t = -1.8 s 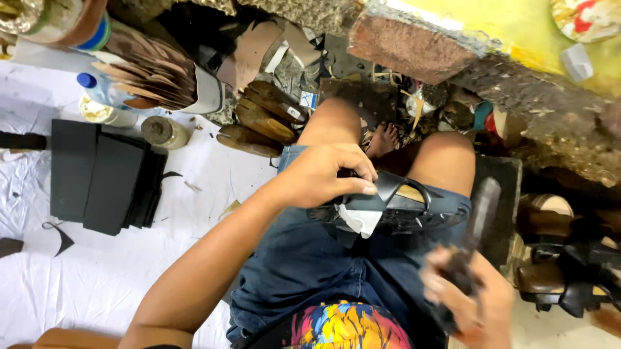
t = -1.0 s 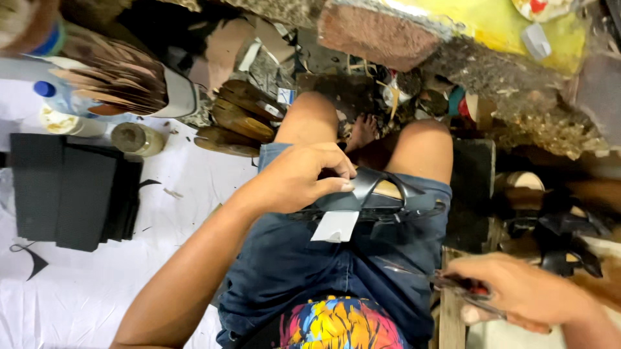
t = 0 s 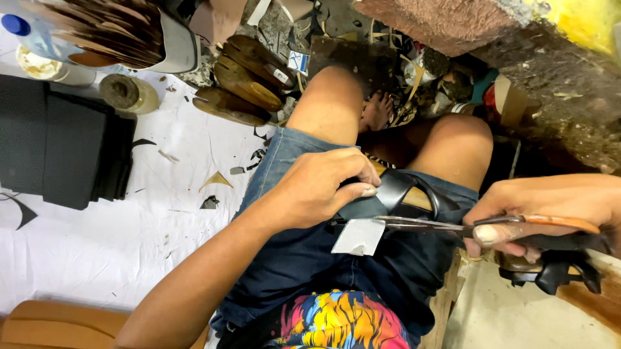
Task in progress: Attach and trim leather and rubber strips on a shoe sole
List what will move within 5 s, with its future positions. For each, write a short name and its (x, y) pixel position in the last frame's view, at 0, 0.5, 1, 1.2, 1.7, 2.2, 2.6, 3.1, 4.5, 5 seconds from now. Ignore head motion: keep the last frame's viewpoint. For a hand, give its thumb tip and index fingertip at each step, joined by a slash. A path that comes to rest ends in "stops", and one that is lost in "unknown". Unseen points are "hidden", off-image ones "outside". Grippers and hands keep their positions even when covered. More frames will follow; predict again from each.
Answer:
black strapped sandal on a wooden last: (398, 202) (399, 199) (401, 199) (401, 200) (399, 197) (398, 195) (405, 190) (413, 173) (412, 176) (404, 167)
orange-handled scissors: (468, 230) (467, 222) (464, 221) (465, 217) (447, 217) (567, 171) (495, 169) (493, 181) (461, 128) (494, 187)
light grey square leather piece: (359, 238) (358, 235) (362, 234) (362, 235) (364, 234) (304, 248) stops
left hand: (370, 189)/(367, 188) (373, 185)/(369, 185) (374, 185)/(371, 184) (373, 186)/(372, 185) (374, 185)/(373, 184) (401, 154)/(387, 153) (399, 174)/(396, 132) (399, 85)/(392, 121) (368, 57)/(407, 75) (389, 72)/(392, 56)
right hand: (472, 239)/(485, 263) (465, 227)/(494, 252) (467, 227)/(477, 252) (468, 231)/(484, 247) (447, 222)/(465, 250) (516, 221)/(518, 190) (461, 186)/(479, 178) (478, 212)/(505, 170) (456, 165)/(508, 137) (467, 200)/(476, 201)

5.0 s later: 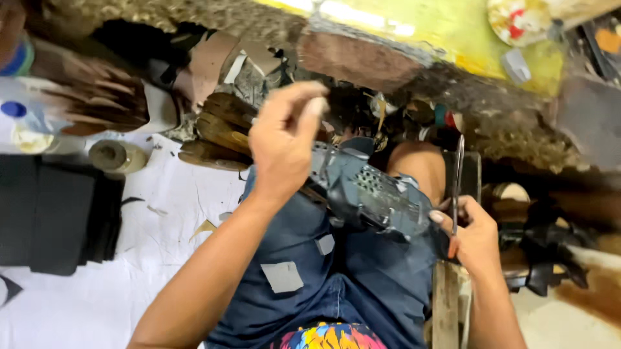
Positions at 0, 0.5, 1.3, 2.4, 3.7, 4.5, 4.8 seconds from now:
black strapped sandal on a wooden last: (367, 190) (367, 216) (365, 202) (370, 202) (360, 205) (369, 210) (379, 223)
orange-handled scissors: (456, 199) (457, 280) (407, 212) (426, 222) (403, 214) (508, 195) (455, 115)
left hand: (327, 114)/(328, 101) (325, 156)/(339, 183) (334, 123)/(344, 167) (332, 119)/(339, 162) (345, 203)/(345, 190) (347, 153)/(313, 165) (350, 166)/(319, 185)
right hand: (435, 214)/(444, 213) (441, 279)/(430, 259) (400, 238)/(425, 202) (413, 227)/(439, 212) (387, 235)/(419, 210) (483, 206)/(503, 191) (437, 133)/(463, 113)

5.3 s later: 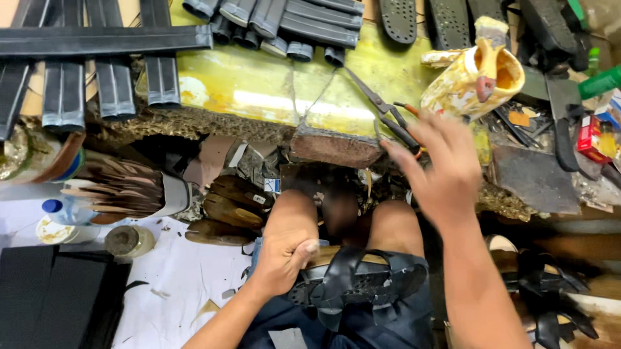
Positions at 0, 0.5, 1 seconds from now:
black strapped sandal on a wooden last: (355, 279) (346, 275) (342, 276)
left hand: (313, 238)/(308, 262) (260, 227)/(265, 248) (234, 110)/(245, 102)
right hand: (395, 154)/(408, 136) (390, 286)/(392, 253) (385, 291)/(388, 260)

